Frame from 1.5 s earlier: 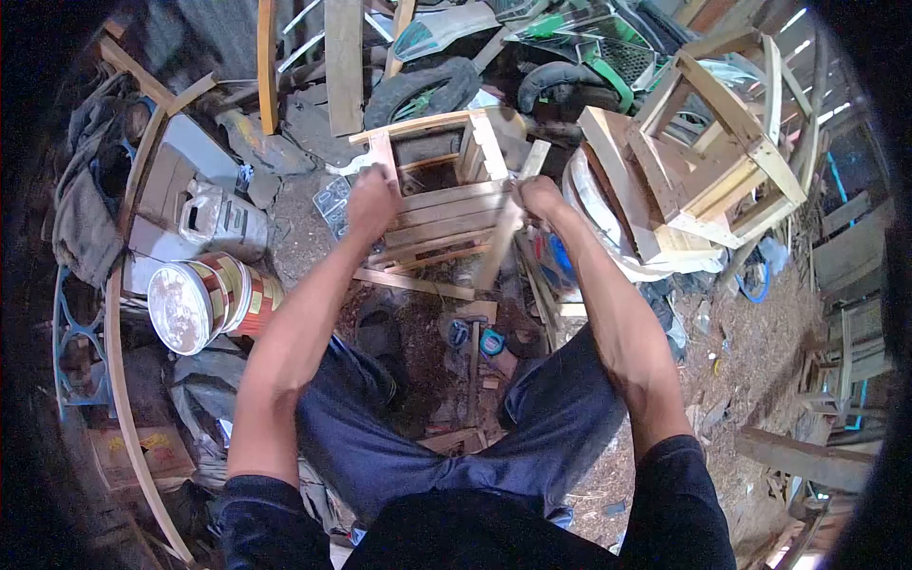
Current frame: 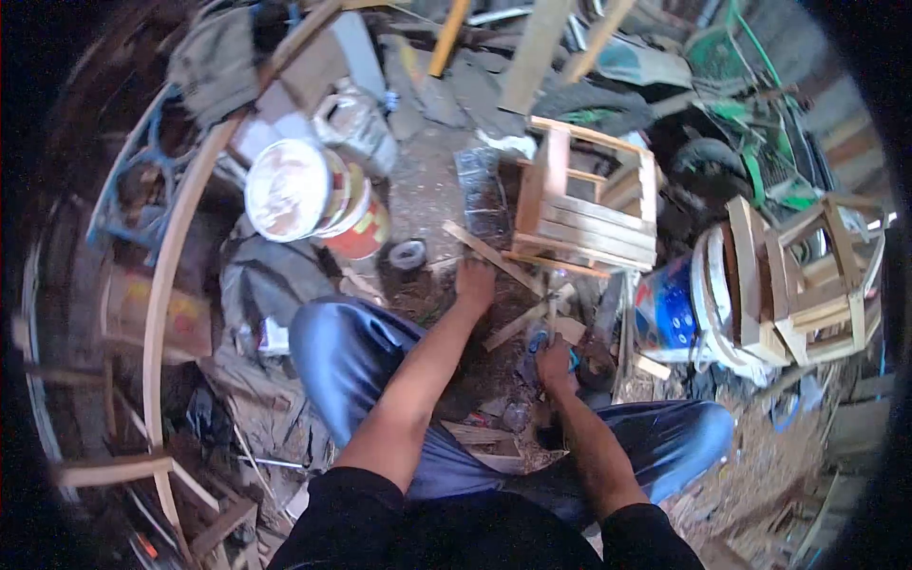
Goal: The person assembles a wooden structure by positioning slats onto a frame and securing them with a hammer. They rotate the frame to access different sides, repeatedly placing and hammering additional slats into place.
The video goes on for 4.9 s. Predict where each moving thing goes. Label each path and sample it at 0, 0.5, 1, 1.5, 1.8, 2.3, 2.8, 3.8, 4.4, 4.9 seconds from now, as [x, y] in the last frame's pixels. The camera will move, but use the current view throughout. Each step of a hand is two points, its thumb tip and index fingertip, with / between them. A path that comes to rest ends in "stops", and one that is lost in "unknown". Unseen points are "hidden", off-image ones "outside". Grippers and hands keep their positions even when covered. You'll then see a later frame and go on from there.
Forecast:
wooden-handled hammer: [551, 322] [430, 231] [413, 237] [406, 220] [483, 180] [712, 264] [697, 268] [698, 255] [690, 251] [684, 251]
pale wooden slat: [600, 214] [600, 214] [600, 214] [600, 214] [600, 214] [625, 220] [575, 215] [582, 217] stops
left hand: [487, 277]/[485, 271] [408, 245]/[405, 247] [403, 259]/[402, 259] [395, 236]/[395, 236] [422, 182]/[423, 182] [646, 206]/[646, 206] [658, 221]/[657, 217] [656, 231]/[656, 225] stops
right hand: [544, 344]/[555, 335] [434, 257]/[443, 245] [419, 262]/[424, 251] [408, 249]/[416, 237] [473, 214]/[491, 201] [684, 277]/[695, 264] [676, 301]/[687, 288] [677, 281]/[681, 281] [675, 283]/[678, 284] [667, 286]/[672, 288]

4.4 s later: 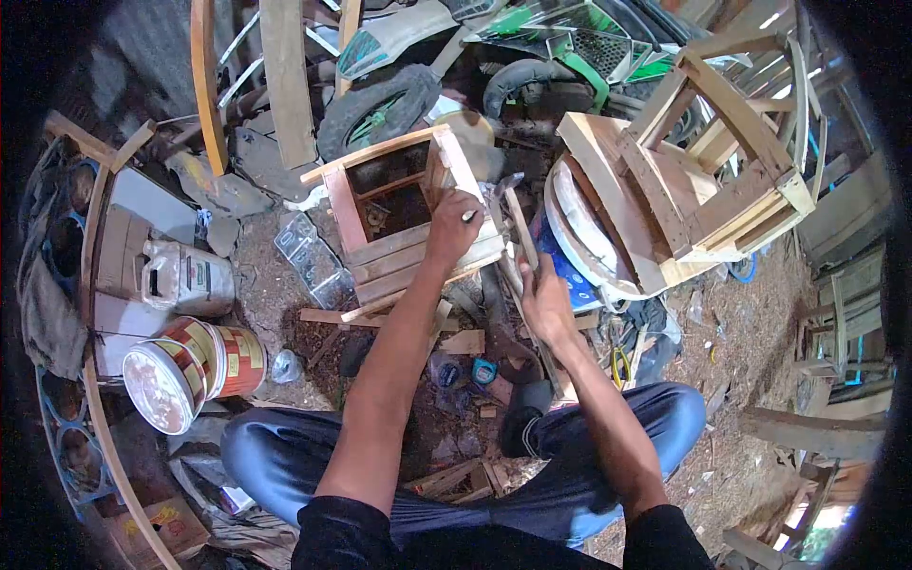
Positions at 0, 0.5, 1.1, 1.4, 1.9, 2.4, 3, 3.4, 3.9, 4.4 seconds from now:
pale wooden slat: [410, 237] [411, 236] [409, 235] [409, 235] [408, 236] [398, 240] stops
left hand: [482, 212]/[480, 210] [481, 212]/[481, 210] [482, 214]/[481, 211] [484, 215]/[483, 206] [482, 214]/[482, 211] [469, 224]/[460, 204] [472, 225]/[458, 214] [472, 225]/[457, 212] stops

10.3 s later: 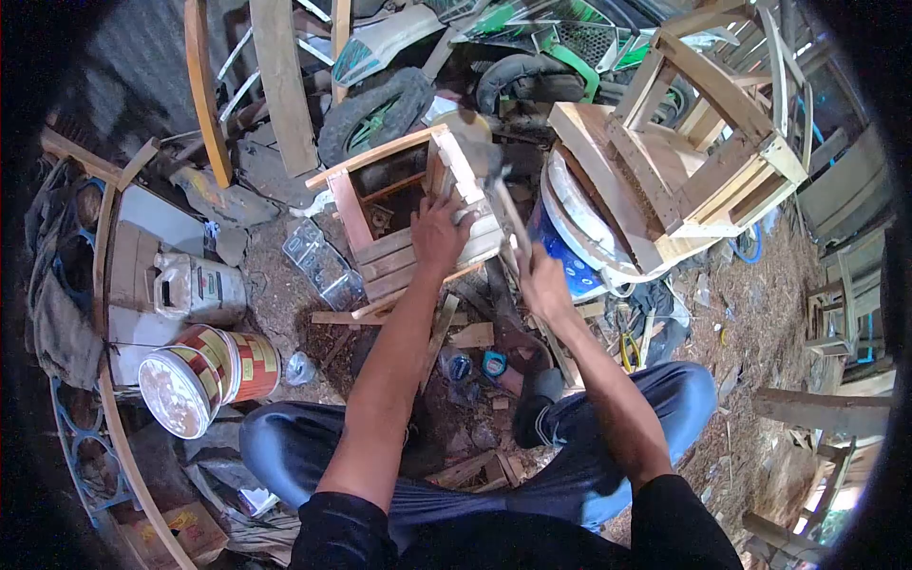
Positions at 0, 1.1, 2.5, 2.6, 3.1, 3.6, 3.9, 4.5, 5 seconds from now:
wooden-handled hammer: [512, 219] [513, 226] [448, 253] [447, 255] [334, 330] [286, 345] [293, 352] [274, 350] [258, 288]
pale wooden slat: [402, 238] [401, 239] [411, 229] [414, 228] [425, 224] stops
left hand: [476, 216]/[459, 207] [473, 220]/[458, 205] [401, 297]/[377, 246] [399, 296]/[375, 244] [283, 353]/[273, 344] [294, 366]/[295, 368] [298, 368]/[299, 369] [278, 367]/[270, 368] [281, 316]/[283, 310]
right hand: [525, 254]/[530, 244] [526, 256]/[535, 254] [466, 297]/[466, 285] [465, 292]/[465, 280] [348, 353]/[353, 338] [300, 368]/[299, 361] [309, 370]/[306, 359] [290, 368]/[291, 355] [289, 326]/[293, 310]

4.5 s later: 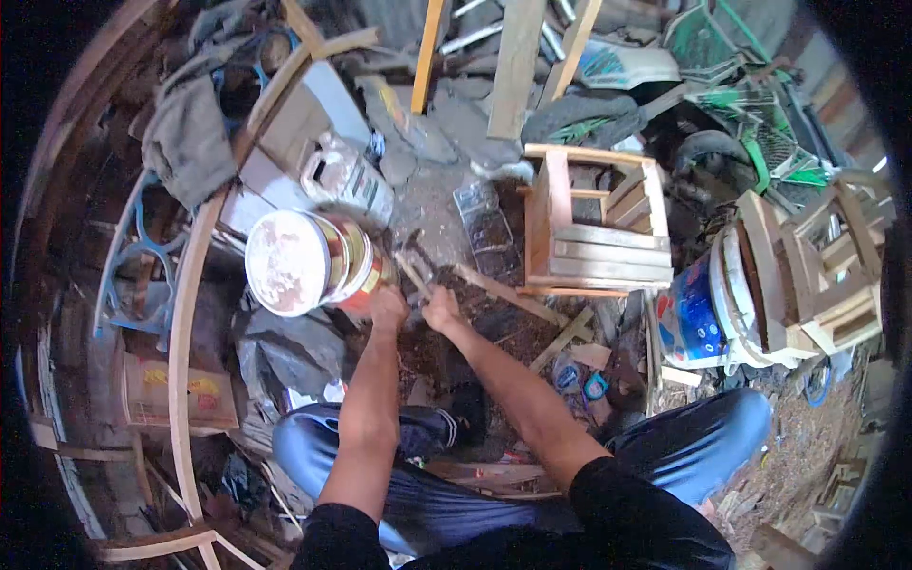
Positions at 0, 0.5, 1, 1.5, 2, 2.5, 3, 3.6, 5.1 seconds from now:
wooden-handled hammer: [415, 276] [487, 206] [601, 217] [620, 248] [601, 264] [598, 266] [598, 264] [587, 249] [620, 248]
left hand: [404, 294]/[393, 292] [473, 245]/[475, 241] [577, 233]/[583, 229] [570, 227]/[571, 226] [563, 226]/[562, 222] [564, 233]/[564, 229] [568, 242]/[570, 236] [564, 244]/[561, 236] [587, 290]/[567, 224]
right hand: [422, 300]/[428, 289] [497, 255]/[504, 244] [602, 247]/[607, 237] [629, 278]/[634, 274] [610, 299]/[618, 293] [606, 300]/[612, 292] [608, 303]/[615, 293] [603, 287]/[607, 284] [626, 282]/[633, 281]

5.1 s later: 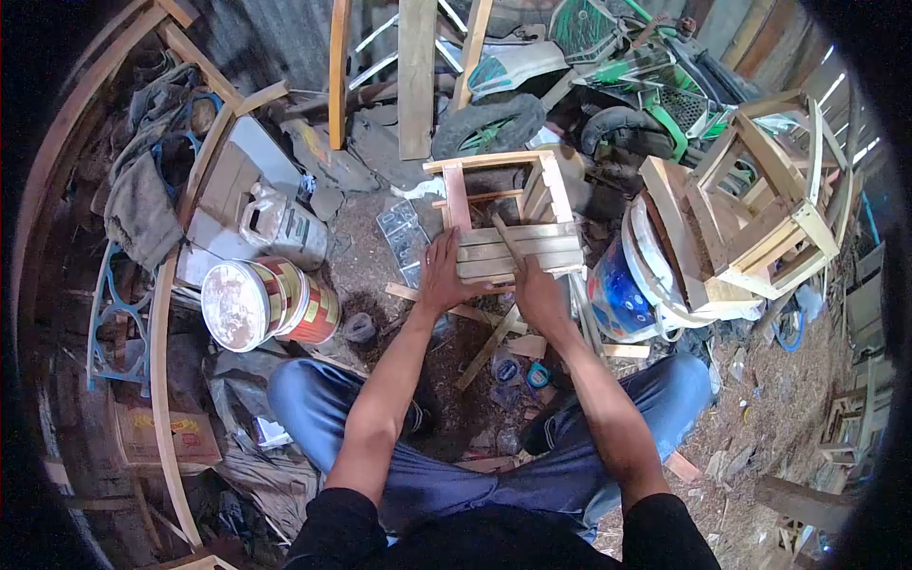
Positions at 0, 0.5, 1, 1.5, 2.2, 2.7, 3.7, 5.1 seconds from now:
wooden-handled hammer: [509, 242] [496, 258] [482, 253] [481, 231] [478, 227] [492, 250] [475, 225] [485, 244]
left hand: [490, 286]/[458, 230] [487, 284]/[460, 236] [487, 283]/[457, 243] stops
right hand: [520, 272]/[529, 269] [509, 286]/[516, 281] [503, 283]/[509, 275] [500, 272]/[504, 266] [498, 266]/[502, 256] [505, 280]/[509, 270] [497, 275]/[500, 265] [504, 275]/[510, 264]

